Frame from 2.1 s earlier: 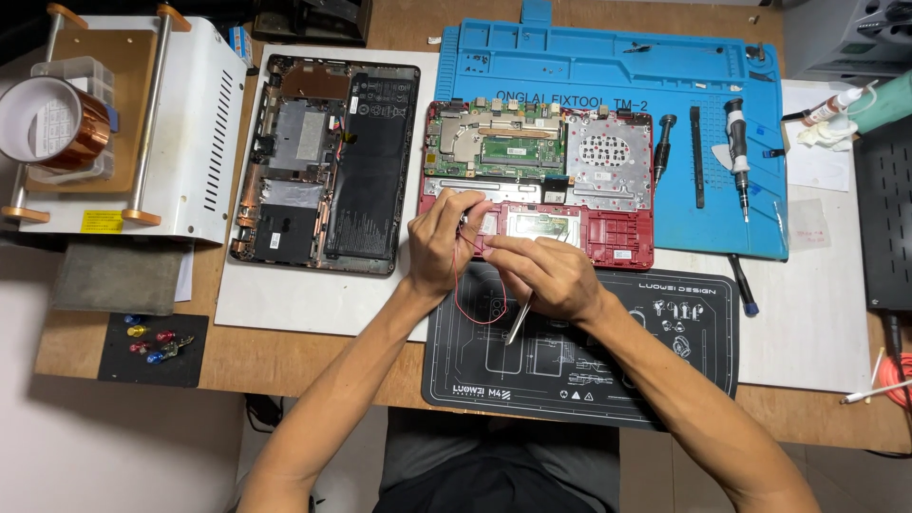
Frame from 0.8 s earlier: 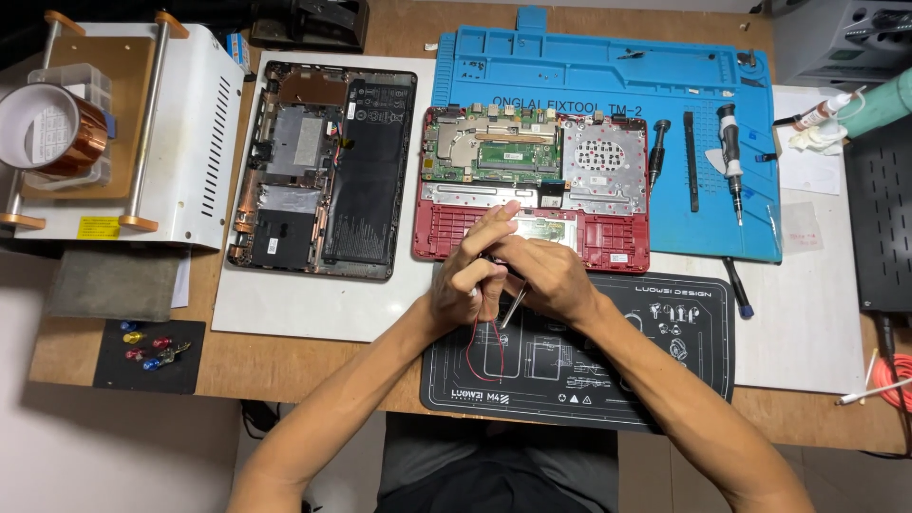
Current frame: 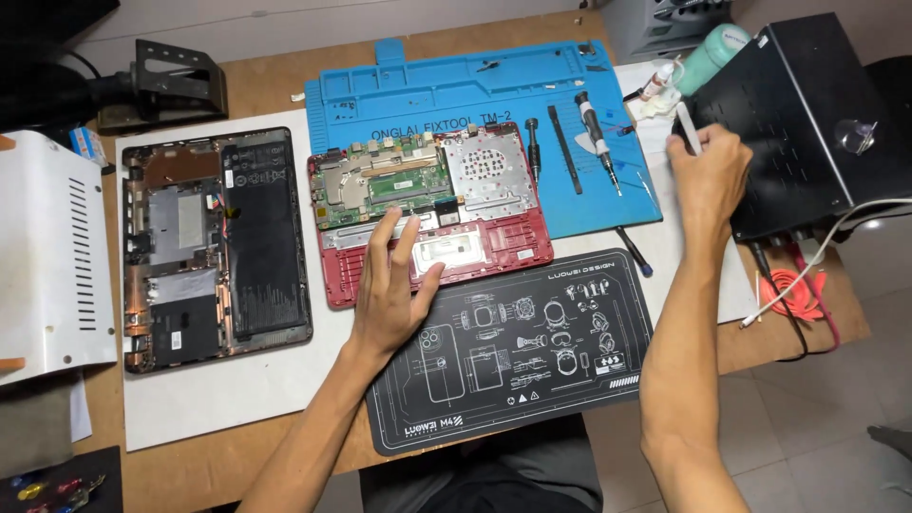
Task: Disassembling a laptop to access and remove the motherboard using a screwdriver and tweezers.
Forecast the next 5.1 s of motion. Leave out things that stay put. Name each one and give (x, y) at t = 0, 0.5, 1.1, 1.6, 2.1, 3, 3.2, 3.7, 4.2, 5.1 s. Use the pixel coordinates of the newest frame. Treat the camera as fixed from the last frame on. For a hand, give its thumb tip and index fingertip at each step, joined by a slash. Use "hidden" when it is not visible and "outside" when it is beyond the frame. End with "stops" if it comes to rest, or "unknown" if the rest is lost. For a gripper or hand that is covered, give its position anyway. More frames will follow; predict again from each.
black laptop speakers with red wire: (578, 125) (624, 137) (669, 149) stops
silver metal tweezers: (690, 131) (644, 121) (544, 151) (549, 164) (547, 173) (545, 188) stops
black flat pry tool: (564, 150) (564, 150) (564, 150) (564, 150) (542, 148) (529, 138) (528, 115) (288, 90) (297, 140) (305, 153)
left hand: (441, 265)/(417, 224) (436, 264)/(430, 235) (419, 256)/(420, 250) (407, 251)/(409, 249) (354, 195)/(356, 197) (317, 173)/(309, 148) (318, 175)/(302, 148) (326, 178)/(308, 154) (319, 184)/(312, 153) (324, 186)/(314, 153)
right hand: (669, 140)/(686, 151) (629, 133)/(649, 123) (548, 158)/(549, 152) (546, 168)/(556, 161) (554, 157)/(562, 157) (559, 151)/(558, 132) (561, 133)/(560, 115) (371, 96)/(362, 92) (368, 160)/(357, 147) (364, 173)/(350, 168)

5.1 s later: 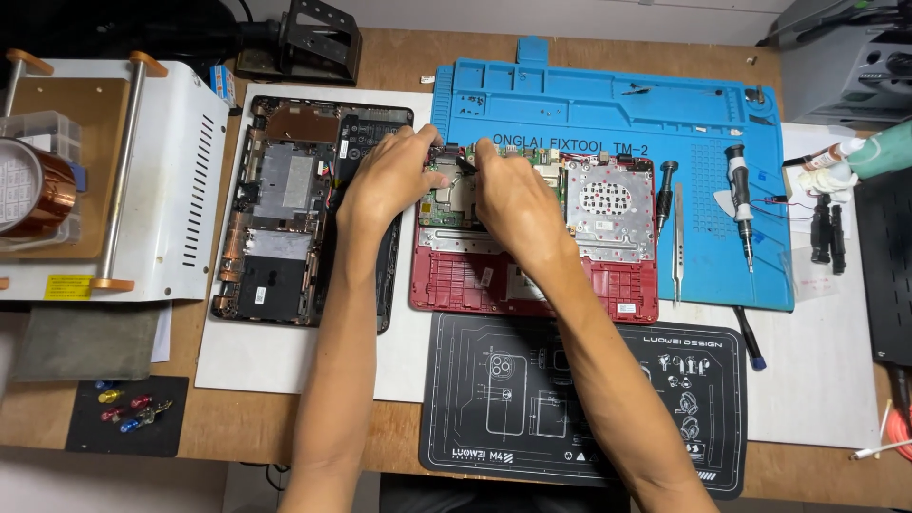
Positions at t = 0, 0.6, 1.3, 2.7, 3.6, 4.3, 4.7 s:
black flat pry tool: (467, 167) (465, 167) (467, 165) (638, 134) (616, 131) (611, 132) (603, 141)
left hand: (442, 182)/(440, 145) (442, 181)/(441, 146) (440, 180)/(442, 147) (450, 146)/(446, 154) stops
right hand: (492, 183)/(478, 173) (490, 171)/(481, 161) (486, 165)/(474, 175) (622, 165)/(621, 151) (603, 170)/(608, 156) (603, 168)/(609, 161) (597, 175)/(607, 172)

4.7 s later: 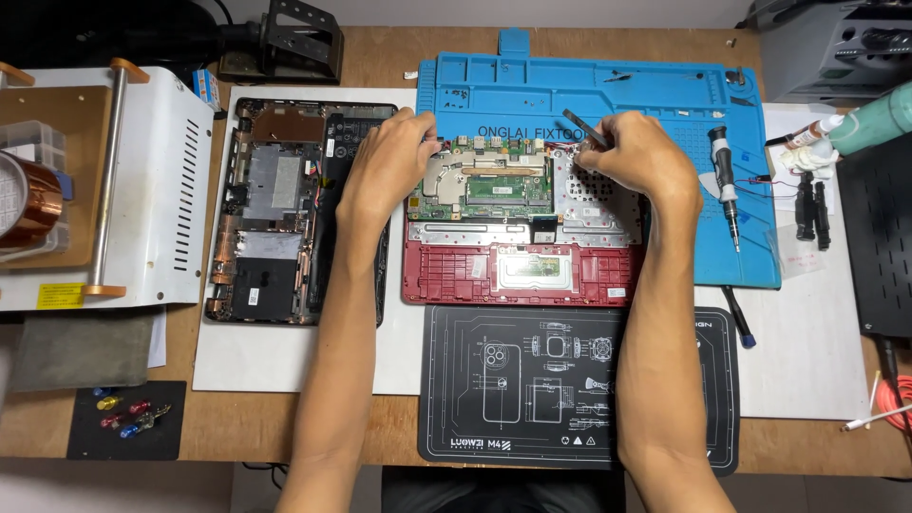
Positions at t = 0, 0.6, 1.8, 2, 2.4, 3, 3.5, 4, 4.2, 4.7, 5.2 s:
black flat pry tool: (586, 130) (586, 130) (587, 110) (584, 112) (583, 115) (580, 116) (581, 101) (581, 115) (564, 142) (558, 134) (582, 111)
right hand: (581, 164)/(591, 161) (575, 167)/(590, 166) (582, 151)/(590, 143) (583, 155)/(590, 144) (583, 157)/(588, 146) (579, 151)/(586, 144) (574, 125)/(587, 122) (568, 138)/(579, 124) (557, 170)/(566, 169) (559, 165)/(567, 168) (586, 144)/(585, 146)

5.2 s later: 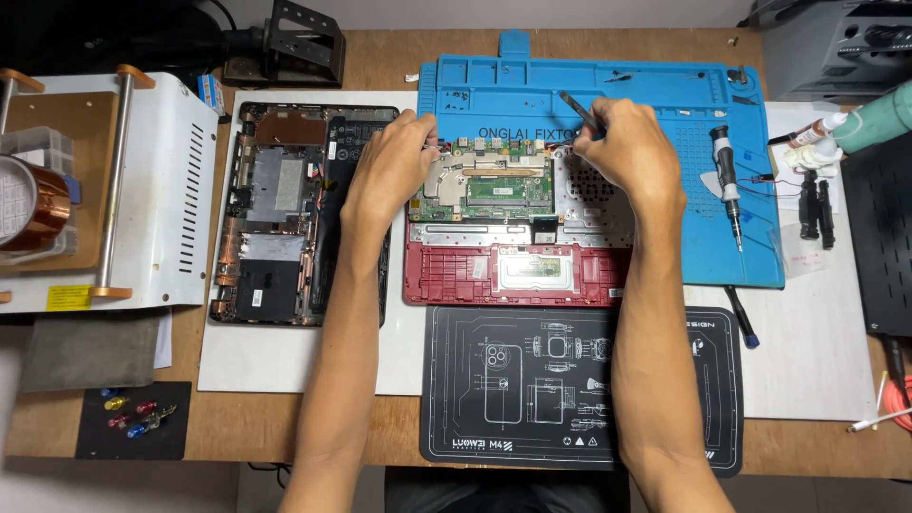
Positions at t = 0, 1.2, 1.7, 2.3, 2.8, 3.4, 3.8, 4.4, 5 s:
black flat pry tool: (581, 113) (657, 78) (559, 119) (564, 125) (562, 123) (588, 95) (590, 93) (597, 95) (714, 88)
green laptop motherboard: (482, 181) (482, 181) (482, 181) (482, 181) (482, 181) (486, 175) (488, 175) (493, 165) (493, 185)
left hand: (433, 154)/(431, 155) (431, 154)/(429, 152) (432, 153)/(427, 153) (433, 159)/(432, 156) (434, 158)/(432, 155) (448, 151)/(446, 154) (458, 139)/(449, 155) (462, 129)/(451, 146) (461, 128)/(452, 146)
right hand: (586, 146)/(585, 147) (624, 90)/(635, 101) (531, 145)/(548, 131) (555, 154)/(558, 130) (557, 156)/(558, 136) (570, 122)/(574, 116) (568, 121)/(583, 115) (583, 122)/(599, 120) (737, 83)/(644, 89)

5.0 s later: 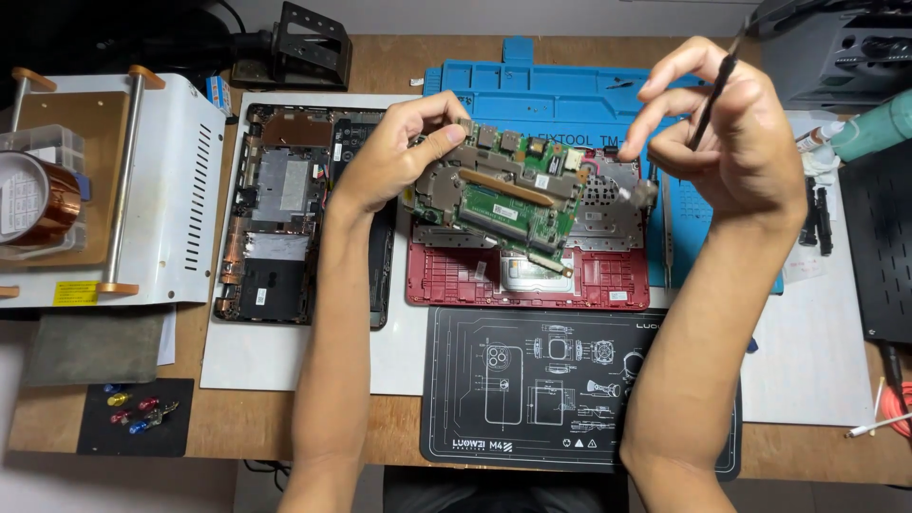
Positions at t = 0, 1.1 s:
black flat pry tool: (715, 94) (535, 124)
green laptop motherboard: (497, 187) (557, 163)
left hand: (468, 129)/(459, 147) (492, 127)/(500, 136)
right hand: (737, 89)/(648, 95) (520, 152)/(505, 166)

